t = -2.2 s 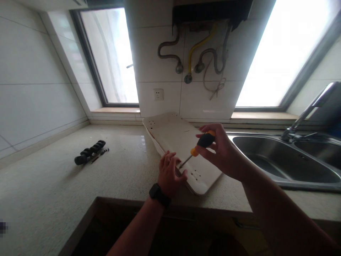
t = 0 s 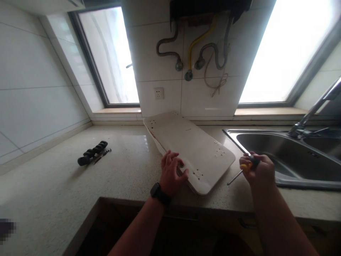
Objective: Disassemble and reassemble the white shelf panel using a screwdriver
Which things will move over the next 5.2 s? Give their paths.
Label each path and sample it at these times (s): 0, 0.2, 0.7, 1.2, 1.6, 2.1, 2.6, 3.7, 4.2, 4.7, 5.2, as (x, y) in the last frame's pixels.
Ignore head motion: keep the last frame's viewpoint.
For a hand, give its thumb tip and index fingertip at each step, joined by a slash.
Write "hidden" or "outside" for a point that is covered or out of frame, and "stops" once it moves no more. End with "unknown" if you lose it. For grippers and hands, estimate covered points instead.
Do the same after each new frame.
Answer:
orange and black screwdriver: (246, 167) (240, 157) (203, 149) (194, 150) (187, 147) (189, 143) (201, 140) (211, 143) stops
small metal screw: hidden hidden hidden hidden hidden (187, 166) (187, 166) (210, 176) stops
left hand: (185, 171)/(183, 166) (184, 171)/(183, 166) (185, 171)/(182, 166) (185, 171)/(182, 165) (188, 171)/(182, 160) (196, 196)/(182, 158) (205, 184)/(189, 163) (212, 162)/(206, 160) (213, 164)/(211, 162) (214, 164)/(213, 155) (215, 164)/(204, 161)
right hand: (254, 156)/(257, 153) (257, 149)/(260, 142) (209, 140)/(222, 129) (196, 144)/(205, 130) (182, 145)/(189, 127) (188, 137)/(189, 117) (197, 131)/(199, 113) (210, 130)/(208, 109) (218, 131)/(208, 111) (210, 132)/(213, 111) (211, 131)/(208, 111)

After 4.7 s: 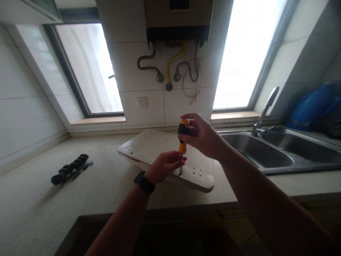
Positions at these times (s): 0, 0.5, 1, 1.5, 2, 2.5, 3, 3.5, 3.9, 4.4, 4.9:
left hand: (187, 163)/(187, 156) (188, 163)/(180, 162) (190, 165)/(180, 161) (189, 167)/(181, 162) (188, 165)/(185, 163) (191, 168)/(183, 161) (189, 166)/(186, 165) (191, 168)/(183, 161) (187, 164)/(187, 164) (191, 165)/(182, 162) (187, 165)/(187, 164)

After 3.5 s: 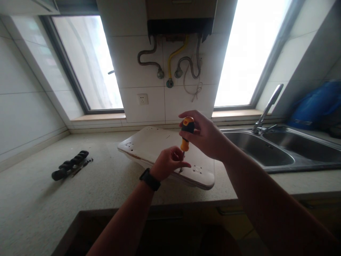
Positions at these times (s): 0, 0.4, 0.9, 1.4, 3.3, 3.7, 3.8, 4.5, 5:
orange and black screwdriver: (185, 144) (185, 143) (186, 144) (185, 144) (233, 146) (238, 172) (236, 174) (226, 180) (224, 181)
left hand: (192, 166)/(184, 159) (188, 162)/(188, 161) (192, 163)/(183, 160) (188, 163)/(188, 161) (178, 174)/(181, 164) (180, 171)/(183, 166) (181, 171)/(184, 168) (185, 169)/(181, 168) (181, 170)/(181, 167)
right hand: (180, 134)/(180, 119) (182, 133)/(181, 118) (181, 133)/(180, 119) (182, 134)/(181, 118) (241, 120)/(248, 120) (237, 157)/(243, 159) (235, 159)/(240, 161) (227, 162)/(231, 163) (225, 162)/(229, 163)

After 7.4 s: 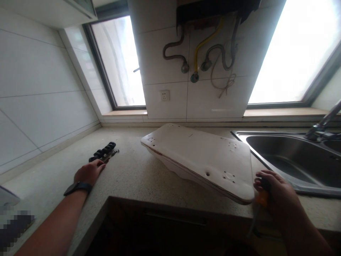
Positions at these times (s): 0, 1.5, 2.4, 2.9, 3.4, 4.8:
white shelf panel: (200, 155) (200, 155) (198, 158) (184, 162) hidden hidden
left hand: (106, 164)/(103, 165) (230, 203)/(245, 245) (212, 201)/(219, 232) (152, 196)/(140, 222) unknown

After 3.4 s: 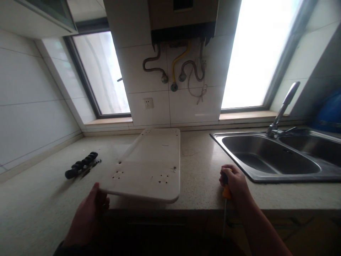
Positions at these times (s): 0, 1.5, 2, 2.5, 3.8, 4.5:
orange and black screwdriver: (226, 192) (226, 192) (226, 192) (228, 192) (154, 144) (136, 148)
right hand: (222, 169)/(223, 169) (220, 168)/(222, 169) (220, 168)/(221, 169) (228, 168)/(230, 167) (160, 122)/(168, 114) (126, 132)/(132, 124)

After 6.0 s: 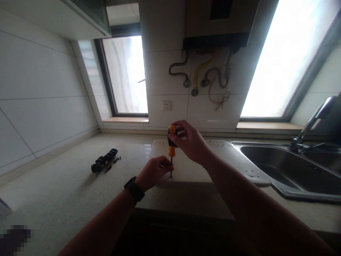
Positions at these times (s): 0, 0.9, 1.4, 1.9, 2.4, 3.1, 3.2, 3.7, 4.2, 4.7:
left hand: (175, 168)/(172, 168) (177, 171)/(172, 172) (177, 171)/(178, 165) (177, 171)/(172, 172) (176, 169)/(174, 167) (176, 169)/(179, 165) (175, 170)/(178, 168) (175, 166)/(166, 166) (177, 169)/(172, 167) (176, 171)/(174, 168)
right hand: (169, 136)/(171, 128) (163, 144)/(165, 130) (171, 146)/(169, 131) (166, 144)/(167, 131) (168, 139)/(172, 125) (171, 144)/(170, 126) (172, 147)/(169, 126) (163, 145)/(166, 131) (165, 143)/(170, 129) (168, 143)/(168, 127)

